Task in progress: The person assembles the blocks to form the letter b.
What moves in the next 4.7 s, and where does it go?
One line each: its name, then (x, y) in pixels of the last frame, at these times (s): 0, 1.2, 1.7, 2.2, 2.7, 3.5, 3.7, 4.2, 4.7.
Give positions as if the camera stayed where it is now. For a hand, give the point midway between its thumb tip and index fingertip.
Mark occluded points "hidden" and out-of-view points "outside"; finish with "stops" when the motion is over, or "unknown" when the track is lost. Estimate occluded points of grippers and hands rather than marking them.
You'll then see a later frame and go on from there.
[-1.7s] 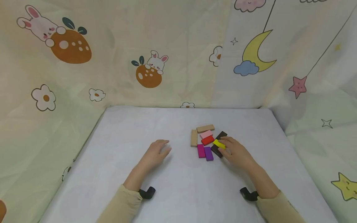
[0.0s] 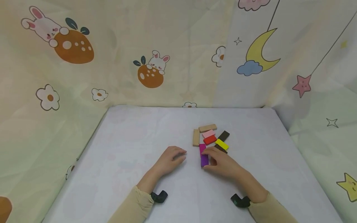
purple block: (205, 160) (183, 159) stops
magenta block: (202, 149) (202, 149) (201, 154) (201, 155) (185, 150) (185, 145) (183, 146) stops
left hand: (187, 156) (183, 159) stops
right hand: (204, 162) (196, 156) (203, 159) (202, 158) (188, 153) (186, 147) (185, 148) stops

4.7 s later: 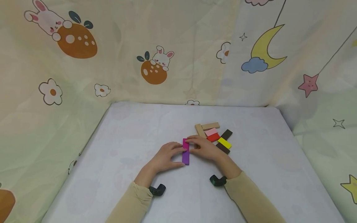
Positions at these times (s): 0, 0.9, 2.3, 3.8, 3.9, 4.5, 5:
plain wooden block: (200, 131) (200, 131) (199, 131) (196, 132) (196, 133) (194, 131) (188, 129)
right hand: (188, 147) (188, 146) (200, 140) (199, 134) (199, 133) (196, 132) (190, 130)

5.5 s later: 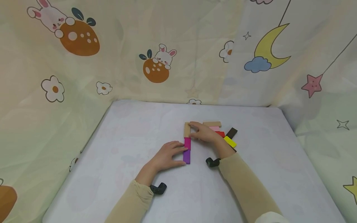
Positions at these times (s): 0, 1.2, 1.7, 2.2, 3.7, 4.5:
plain wooden block: (213, 124) (213, 124) (216, 123) (207, 123) (203, 126) (194, 117)
right hand: (189, 130) (191, 128) (204, 128) (204, 131) (205, 126) (195, 117)

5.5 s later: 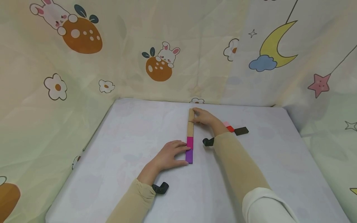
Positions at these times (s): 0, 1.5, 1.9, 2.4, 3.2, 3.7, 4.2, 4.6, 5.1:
dark brown block: (234, 150) (234, 150) (234, 150) (233, 150) (231, 151) (231, 152) (229, 151) (225, 146) (212, 134)
right hand: (193, 114) (224, 131) (235, 147) (234, 153) (233, 154) (233, 153) (231, 152) (227, 147) (214, 135)

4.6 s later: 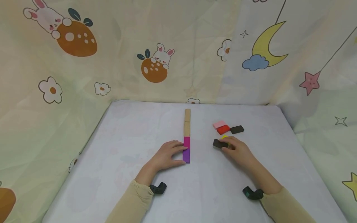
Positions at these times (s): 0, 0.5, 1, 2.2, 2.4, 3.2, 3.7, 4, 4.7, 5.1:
dark brown block: (220, 144) (207, 133) (200, 127) (196, 126) stops
right hand: (222, 145) (209, 134) (202, 127) (199, 126) (199, 126) (198, 126) (202, 127) (212, 134) (231, 140) (232, 142)

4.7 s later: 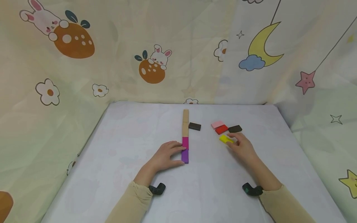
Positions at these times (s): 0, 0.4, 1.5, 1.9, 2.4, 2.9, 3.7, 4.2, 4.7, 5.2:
yellow block: (226, 140) (226, 141) (216, 137) (211, 132) (209, 129) stops
red block: (221, 129) (221, 129) (221, 129) (224, 127) stops
right hand: (229, 139) (230, 142) (220, 139) (214, 133) (213, 130) (211, 131) (210, 131) (210, 131) (211, 131) (238, 126)

